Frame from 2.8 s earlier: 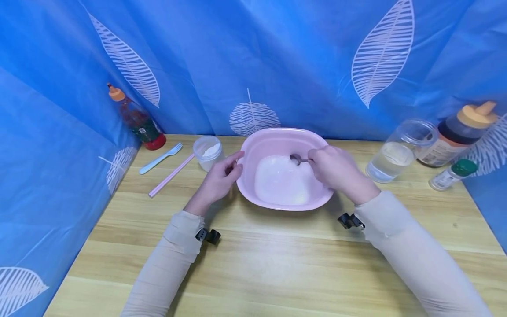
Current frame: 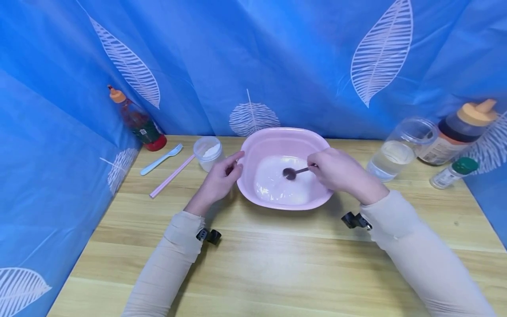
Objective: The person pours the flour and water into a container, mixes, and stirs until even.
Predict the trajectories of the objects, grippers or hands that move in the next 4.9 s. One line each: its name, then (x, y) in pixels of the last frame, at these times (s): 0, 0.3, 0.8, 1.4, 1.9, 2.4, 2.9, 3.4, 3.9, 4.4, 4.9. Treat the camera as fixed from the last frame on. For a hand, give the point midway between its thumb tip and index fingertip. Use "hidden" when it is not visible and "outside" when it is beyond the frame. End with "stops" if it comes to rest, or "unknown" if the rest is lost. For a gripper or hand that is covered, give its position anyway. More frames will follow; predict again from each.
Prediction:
brown long-handled spoon: (305, 170) (303, 186) (307, 185) (303, 185) (315, 171) (282, 183) (297, 160) (280, 183) (295, 160) (299, 171) (319, 178)
right hand: (312, 173) (313, 181) (315, 182) (309, 182) (321, 172) (290, 181) (304, 161) (287, 180) (299, 161) (305, 171) (324, 177)

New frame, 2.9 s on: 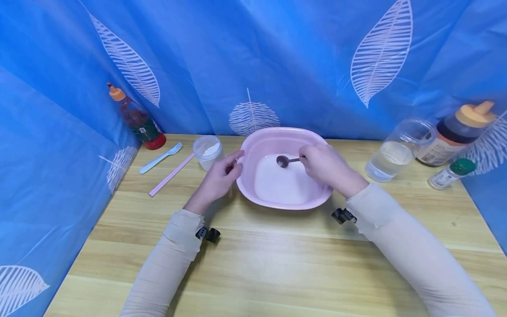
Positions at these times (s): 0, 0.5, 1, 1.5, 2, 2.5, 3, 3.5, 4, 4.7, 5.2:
brown long-handled spoon: (297, 159) (279, 183) (294, 159) (299, 171) (318, 177) (303, 161) (284, 182) (298, 172) (288, 184) (286, 173) (307, 169)
right hand: (303, 161) (287, 179) (298, 161) (304, 171) (323, 176) (308, 165) (294, 179) (304, 174) (295, 184) (293, 174) (315, 172)

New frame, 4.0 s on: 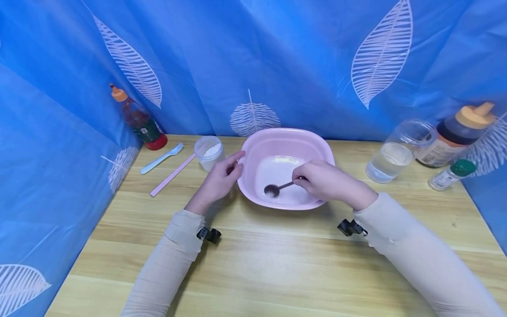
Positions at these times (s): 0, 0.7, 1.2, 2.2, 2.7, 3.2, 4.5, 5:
brown long-handled spoon: (288, 184) (287, 174) (307, 169) (306, 171) (295, 179) (288, 184) (298, 184) (312, 162)
right hand: (296, 184) (294, 175) (315, 172) (313, 172) (303, 178) (297, 182) (310, 180) (319, 164)

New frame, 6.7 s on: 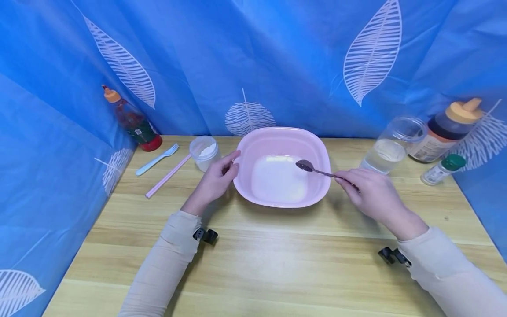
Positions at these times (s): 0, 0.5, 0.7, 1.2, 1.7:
brown long-handled spoon: (325, 173) (335, 174) (348, 181) (375, 209) hidden
right hand: (335, 178) (352, 184) (367, 192) (392, 223) unknown

